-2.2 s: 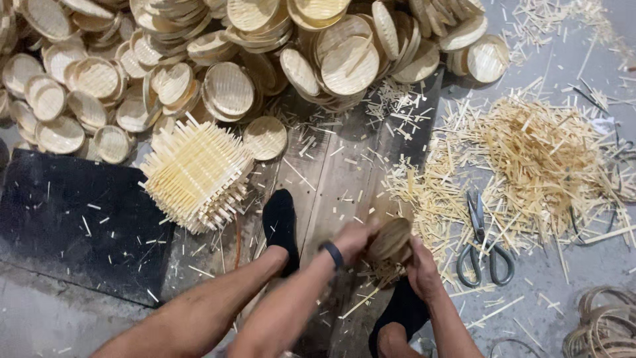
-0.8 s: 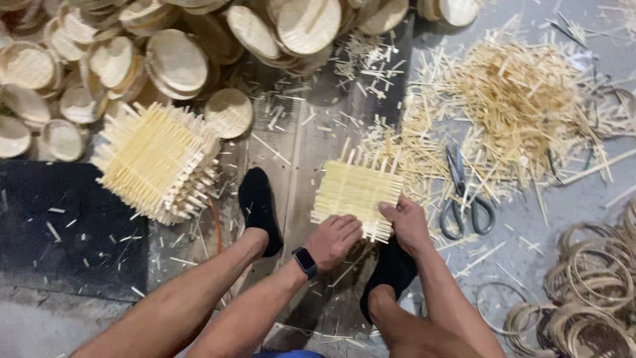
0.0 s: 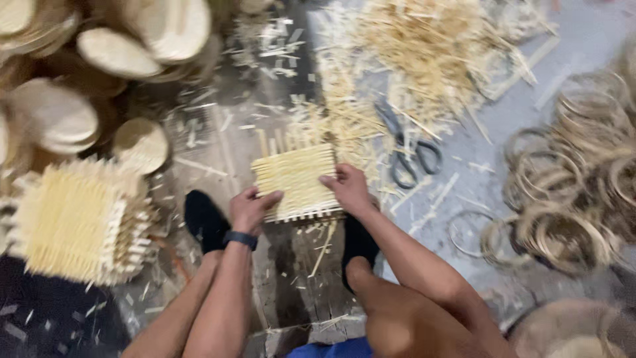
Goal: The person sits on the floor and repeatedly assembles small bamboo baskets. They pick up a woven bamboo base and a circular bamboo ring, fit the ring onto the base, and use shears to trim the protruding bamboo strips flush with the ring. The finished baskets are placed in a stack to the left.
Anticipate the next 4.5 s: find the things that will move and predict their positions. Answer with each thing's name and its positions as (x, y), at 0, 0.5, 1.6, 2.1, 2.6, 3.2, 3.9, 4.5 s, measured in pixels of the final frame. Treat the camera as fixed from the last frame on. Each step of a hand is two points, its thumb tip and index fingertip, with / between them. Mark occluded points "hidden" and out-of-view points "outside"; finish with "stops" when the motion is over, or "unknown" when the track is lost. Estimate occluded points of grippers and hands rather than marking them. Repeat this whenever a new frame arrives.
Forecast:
woven bamboo base: (296, 181) (294, 182) (230, 245) (230, 245) (230, 245) (230, 245) (271, 192) (277, 194)
thin bamboo ring: hidden hidden (319, 259) (310, 271) (270, 199) (282, 207) (291, 181) (294, 181)
left hand: (278, 195)/(272, 190) (267, 187)/(235, 178) (255, 172)/(297, 209) (248, 179)/(274, 225) (219, 176)/(239, 181) (244, 172)/(246, 188) (267, 183)/(260, 177) (272, 183)/(264, 177)
right hand: (323, 180)/(328, 173) (522, 186)/(539, 180) (300, 233)/(280, 220) (282, 231)/(282, 231) (308, 171)/(299, 180) (303, 171)/(306, 185) (313, 174)/(318, 165) (315, 174)/(321, 166)

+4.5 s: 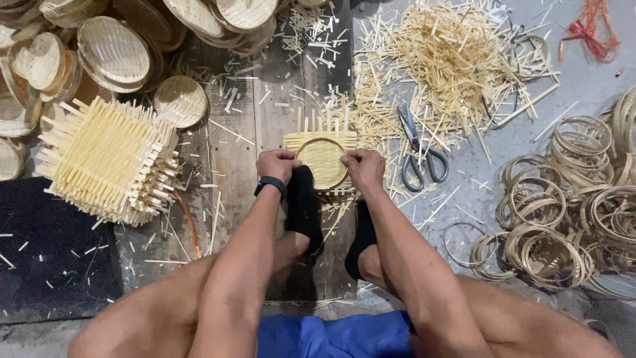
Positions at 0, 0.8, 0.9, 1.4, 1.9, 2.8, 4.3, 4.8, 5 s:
woven bamboo base: (321, 159) (331, 145) (337, 144) (331, 150) (330, 158) (353, 150) (356, 145) (346, 143) (345, 145)
thin bamboo ring: (321, 163) (329, 156) (331, 153) (327, 160) (327, 163) (334, 160) (340, 160) (331, 157) (330, 158)
metal shears with dark handles: (418, 150) (418, 150) (418, 150) (418, 150) (418, 150) (411, 167) (374, 158) (374, 159) (380, 156)
left hand: (297, 163)/(291, 156) (315, 139)/(312, 132) (328, 132)/(328, 123) (326, 135)/(318, 141) (322, 136)/(317, 139) (333, 175)/(340, 149) (332, 172)/(341, 150) (334, 169)/(336, 147) (331, 170)/(330, 148)
right hand: (344, 158)/(349, 153) (344, 161)/(343, 173) (327, 174)/(325, 187) (342, 160)/(344, 168) (356, 143)/(362, 150) (411, 189)/(419, 176) (387, 170)/(398, 161) (383, 170)/(397, 160) (387, 169)/(403, 157)

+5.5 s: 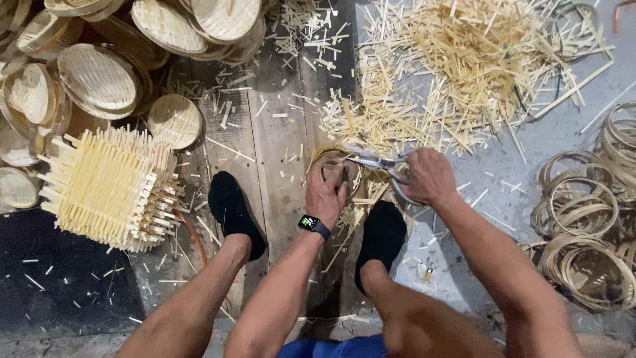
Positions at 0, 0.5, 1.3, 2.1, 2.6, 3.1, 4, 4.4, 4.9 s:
round wooden mold with block handle: (335, 173) (338, 173) (337, 177) (339, 176) (341, 176) (341, 176) (348, 191) (344, 184) (335, 181)
woven bamboo base: (335, 172) (338, 172) (337, 177) (339, 176) (341, 176) (341, 176) (347, 191) (343, 186) (335, 181)
thin bamboo ring: (334, 173) (337, 173) (337, 177) (339, 176) (340, 177) (341, 176) (347, 191) (343, 186) (335, 181)
metal shears with dark handles: (385, 164) (395, 163) (386, 164) (390, 172) (410, 170) (389, 171) (433, 156) stops
left hand: (343, 186)/(340, 163) (342, 187)/(332, 162) (337, 191)/(348, 165) (346, 189)/(336, 163) (346, 191)/(338, 168) (345, 192)/(342, 168) (336, 175)/(329, 171) (328, 171)/(325, 169) (323, 196)/(324, 195)
right hand: (394, 176)/(413, 163) (403, 176)/(421, 164) (406, 169)/(416, 161) (395, 188)/(418, 170) (408, 186)/(428, 181) (405, 183)/(420, 179) (367, 178)/(370, 180) (384, 170)/(379, 171) (357, 185)/(362, 190)

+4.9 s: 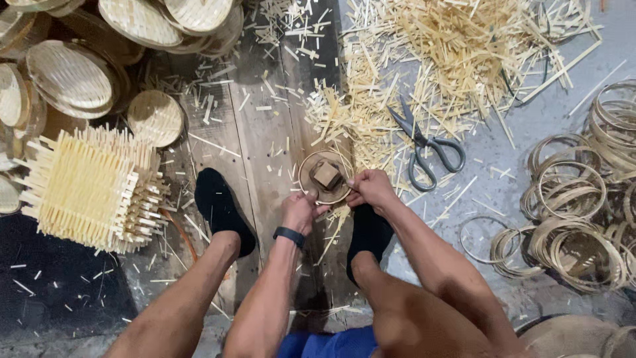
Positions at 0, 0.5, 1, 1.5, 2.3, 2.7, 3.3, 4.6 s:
round wooden mold with block handle: (326, 177) (331, 182) (352, 177) (327, 175) (320, 171) hidden hidden hidden
woven bamboo base: (326, 177) (329, 171) (221, 45) hidden hidden hidden hidden hidden
thin bamboo ring: (326, 177) (329, 171) (221, 45) hidden hidden hidden hidden hidden
woven bamboo base: (87, 187) (87, 187) (87, 187) (87, 187) (88, 184) (317, 173) (320, 166) (332, 170)
left hand: (315, 193)/(316, 192) (317, 170)/(319, 161) (181, 62)/(204, 58) (315, 177)/(309, 172) (84, 171)/(84, 173) (321, 214)/(327, 205) (293, 174)/(288, 168) (366, 192)/(366, 192)
right hand: (349, 181)/(353, 185) (332, 183)/(341, 181) (368, 173)/(363, 178) (350, 169)/(337, 170) (337, 177)/(336, 177) (342, 171)/(340, 172) (339, 168)/(352, 162) (388, 192)/(391, 185)

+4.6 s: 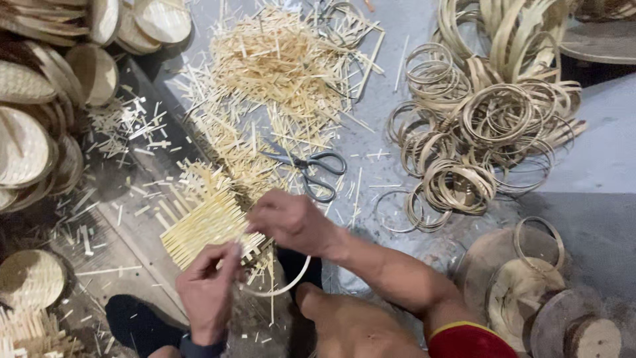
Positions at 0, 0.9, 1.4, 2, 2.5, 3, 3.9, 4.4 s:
woven bamboo base: (207, 229) (207, 229) (207, 229) (207, 229) (210, 233) (212, 230) (225, 219) (229, 219)
thin bamboo ring: (273, 261) (212, 258) (220, 279) (214, 257) (211, 234) (215, 232) (228, 223) (229, 223)
left hand: (229, 242)/(234, 240) (156, 247)/(170, 257) (167, 250)/(177, 266) (158, 244)/(168, 251) (189, 252)/(186, 251) (194, 249)/(185, 243) (204, 237)/(197, 236) (211, 206)/(209, 200)
right hand: (248, 231)/(248, 223) (232, 217)/(225, 224) (203, 233)/(227, 252) (222, 218)/(229, 223) (231, 217)/(229, 207) (231, 212)/(233, 204) (245, 206)/(247, 199) (238, 243)/(241, 256)

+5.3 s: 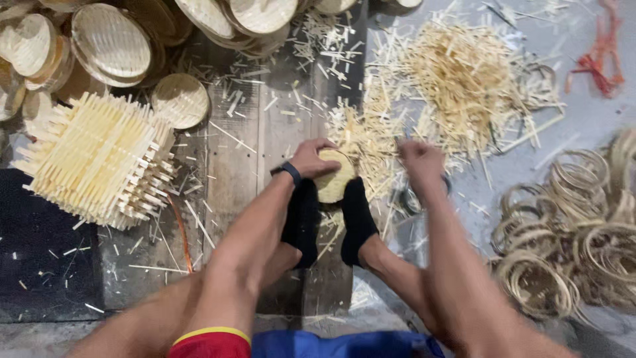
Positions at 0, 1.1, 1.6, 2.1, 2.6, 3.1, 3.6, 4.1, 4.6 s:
metal shears with dark handles: (412, 189) (406, 189) (381, 186) (378, 176) (374, 174) (375, 172) (381, 173) stops
woven bamboo base: (334, 174) (340, 176) (336, 174) (342, 172) (346, 180) (338, 176) (342, 174) (343, 178) (343, 181)
thin bamboo ring: (331, 175) (338, 174) (337, 176) (342, 174) (346, 180) (338, 176) (343, 175) (343, 179) (344, 181)
left hand: (341, 163)/(338, 147) (337, 189)/(344, 167) (345, 187)/(336, 165) (344, 186)/(345, 163) (339, 186)/(352, 169) (343, 188)/(338, 166) (342, 190)/(349, 168) (344, 194)/(346, 169) (350, 196)/(354, 173)
right hand: (403, 144)/(401, 145) (411, 214)/(413, 204) (386, 201)/(404, 186) (387, 190)/(405, 177) (387, 186)/(401, 174) (390, 182)/(402, 174) (395, 183)/(407, 177) stops

